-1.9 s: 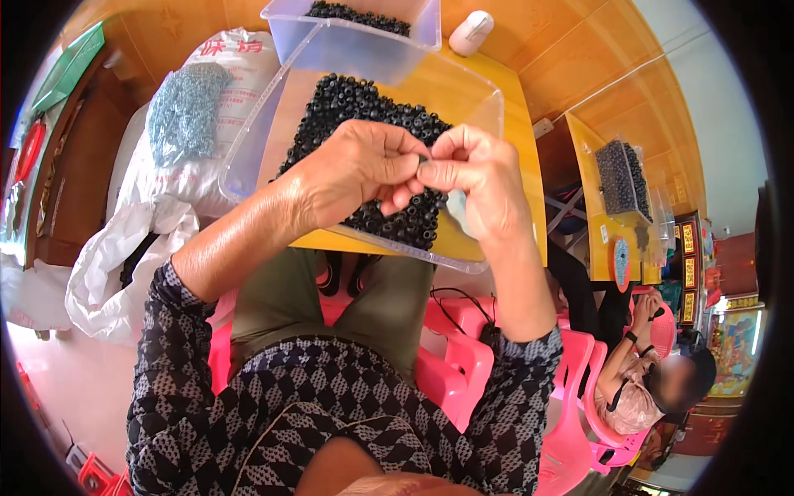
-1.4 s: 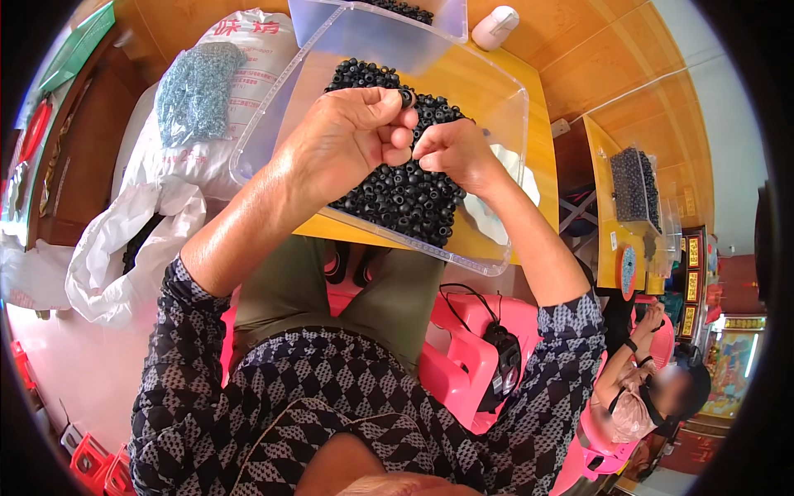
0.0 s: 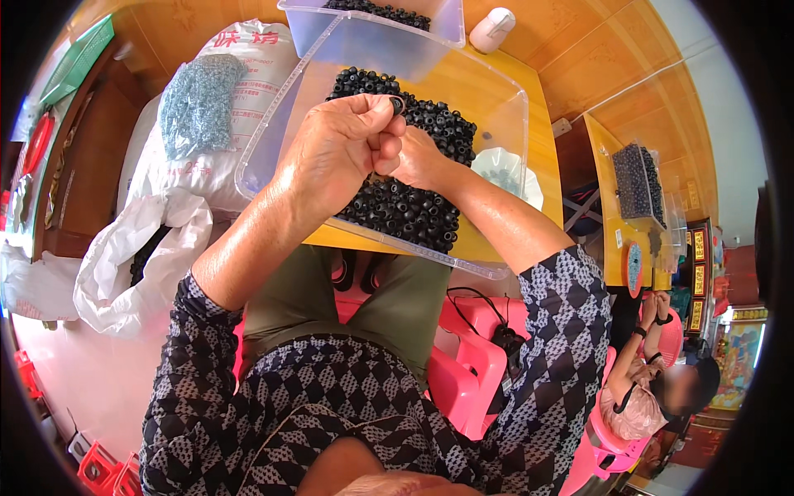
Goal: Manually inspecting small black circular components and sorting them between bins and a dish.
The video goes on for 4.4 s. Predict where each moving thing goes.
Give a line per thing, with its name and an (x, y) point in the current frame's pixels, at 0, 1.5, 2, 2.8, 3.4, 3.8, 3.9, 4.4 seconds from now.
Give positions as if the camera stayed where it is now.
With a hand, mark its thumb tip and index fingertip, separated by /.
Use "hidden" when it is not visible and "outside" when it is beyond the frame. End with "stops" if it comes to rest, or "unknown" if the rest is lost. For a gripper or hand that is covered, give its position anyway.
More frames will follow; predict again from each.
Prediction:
small black plastic ring: (396, 105) (395, 116) (406, 129) (416, 145) (414, 146) (421, 152) (422, 154) (424, 161)
left hand: (381, 98)/(390, 110) (389, 107)/(394, 122) (400, 119)/(405, 133) (408, 136)/(415, 147) (407, 135)/(413, 147) (410, 142)/(418, 149) (411, 144)/(417, 150) (414, 154)/(419, 155)
right hand: (378, 160)/(374, 163) (446, 155)/(436, 146) (448, 161)/(446, 145) (435, 162)/(444, 142) (440, 151)/(441, 140) (434, 158)/(440, 146) (434, 161)/(440, 147) (431, 169)/(441, 157)

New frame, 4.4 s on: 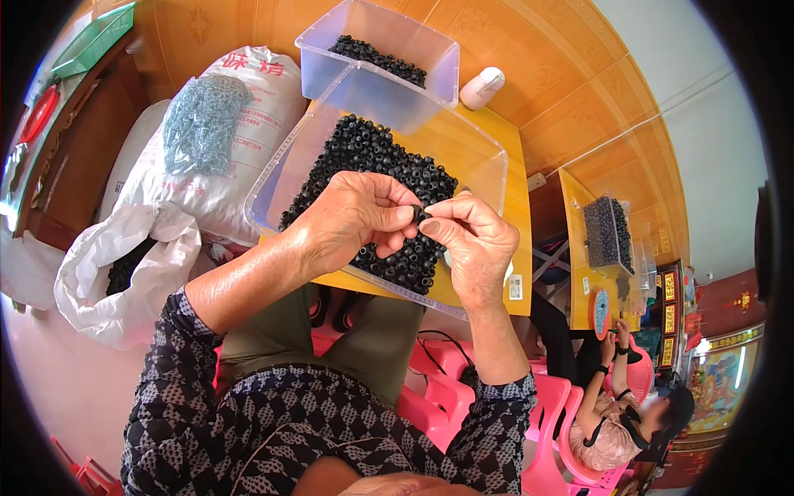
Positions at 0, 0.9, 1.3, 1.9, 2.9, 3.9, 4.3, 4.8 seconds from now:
small black plastic ring: (418, 215) (416, 230) (415, 234) (412, 214) (402, 209) hidden hidden hidden
left hand: (411, 208)/(414, 208) (412, 227)/(409, 224) (410, 236)/(407, 232) (407, 208)/(405, 212) (396, 203)/(395, 211) (363, 190)/(368, 189) (358, 216)/(356, 207) (354, 212)/(353, 204)
right hand: (424, 223)/(433, 212) (420, 237)/(432, 211) (412, 243)/(419, 213) (424, 210)/(414, 205) (405, 202)/(395, 204) (483, 221)/(473, 218) (532, 251)/(524, 246) (496, 260)/(495, 256)

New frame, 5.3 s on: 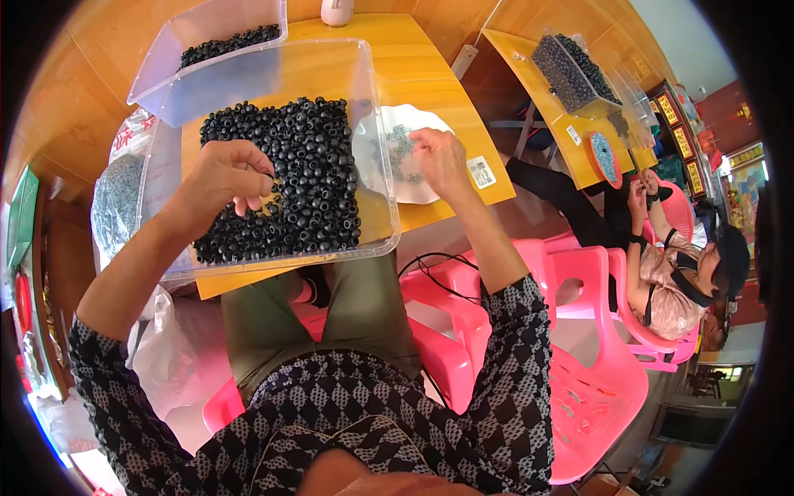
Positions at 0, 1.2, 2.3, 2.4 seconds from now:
right hand: (417, 154)/(411, 142) (430, 157)/(423, 150) (425, 136)/(419, 126) (406, 123)/(401, 114)

